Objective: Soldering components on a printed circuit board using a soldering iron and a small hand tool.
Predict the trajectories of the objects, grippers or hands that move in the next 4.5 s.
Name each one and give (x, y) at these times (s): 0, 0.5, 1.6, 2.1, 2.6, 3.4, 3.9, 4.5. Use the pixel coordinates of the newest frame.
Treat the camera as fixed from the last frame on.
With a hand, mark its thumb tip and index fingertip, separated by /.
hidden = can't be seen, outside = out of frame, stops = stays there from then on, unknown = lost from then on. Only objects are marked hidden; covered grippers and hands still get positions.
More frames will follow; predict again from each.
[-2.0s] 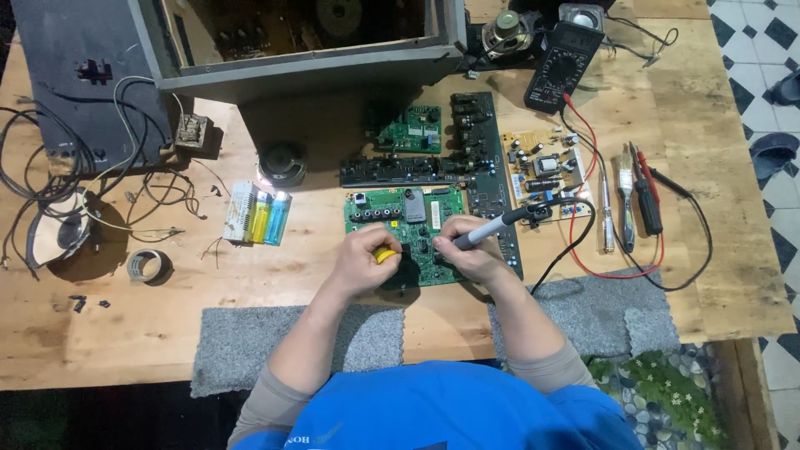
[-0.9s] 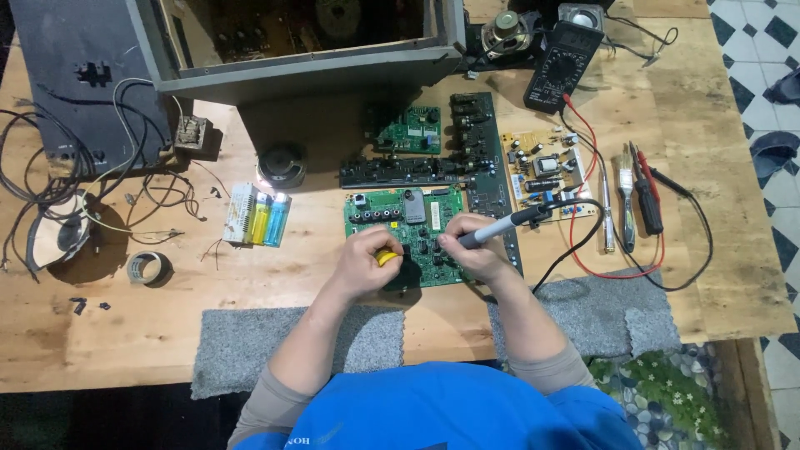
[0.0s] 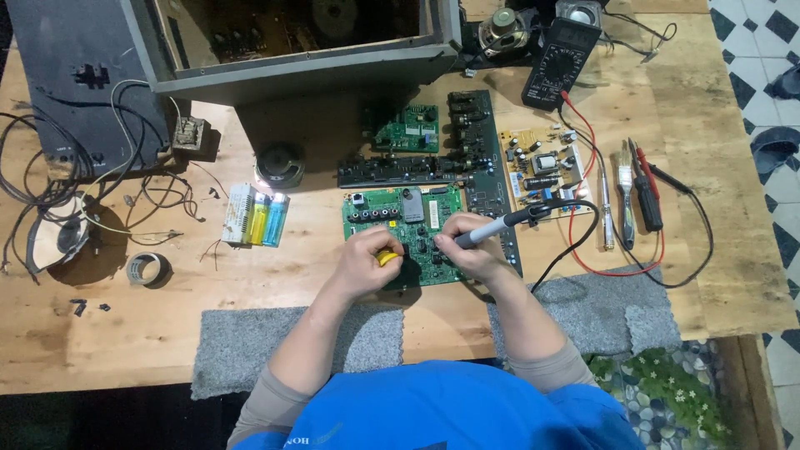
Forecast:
grey and white soldering iron: (480, 233) (479, 232) (487, 232) (481, 233) (477, 235) (536, 277) (517, 311) (504, 312)
yellow solder wire spool: (388, 257) (387, 257) (381, 254) (381, 254) (382, 254) (397, 268) (385, 304) (386, 299)
left hand: (399, 258)/(399, 256) (400, 258)/(400, 255) (398, 254)/(396, 252) (398, 255)/(395, 252) (399, 255)/(398, 253) (410, 265)/(407, 262) (400, 295)/(398, 294) (400, 291)/(400, 291)
right hand: (433, 233)/(448, 249) (432, 235)/(447, 250) (437, 232)/(452, 248) (432, 235)/(447, 250) (430, 238)/(446, 252) (480, 263)/(481, 269) (463, 280)/(473, 282) (454, 281)/(462, 284)

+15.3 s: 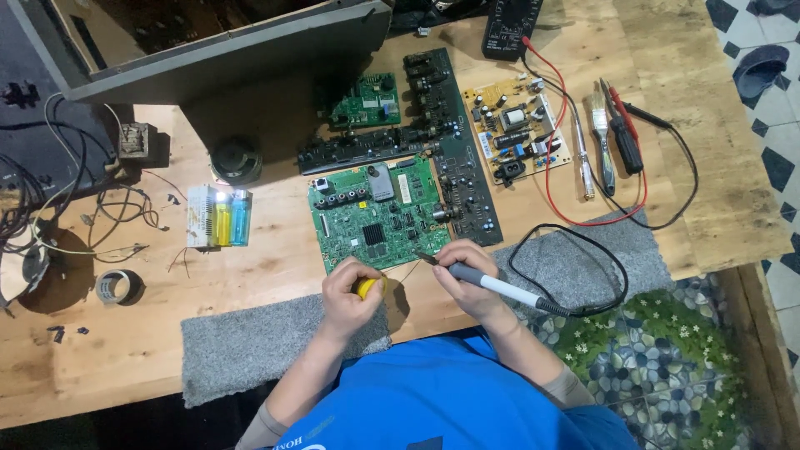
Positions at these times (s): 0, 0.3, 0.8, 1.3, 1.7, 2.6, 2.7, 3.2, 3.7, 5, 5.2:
right hand: (432, 262)/(440, 265) (432, 263)/(439, 265) (434, 261)/(441, 265) (435, 261)/(442, 265) (433, 262)/(443, 265) (434, 259)/(441, 263) (440, 254)/(447, 258) (438, 252)/(444, 256) (430, 257)/(438, 258) (442, 250)/(450, 253) (442, 249)/(450, 253)

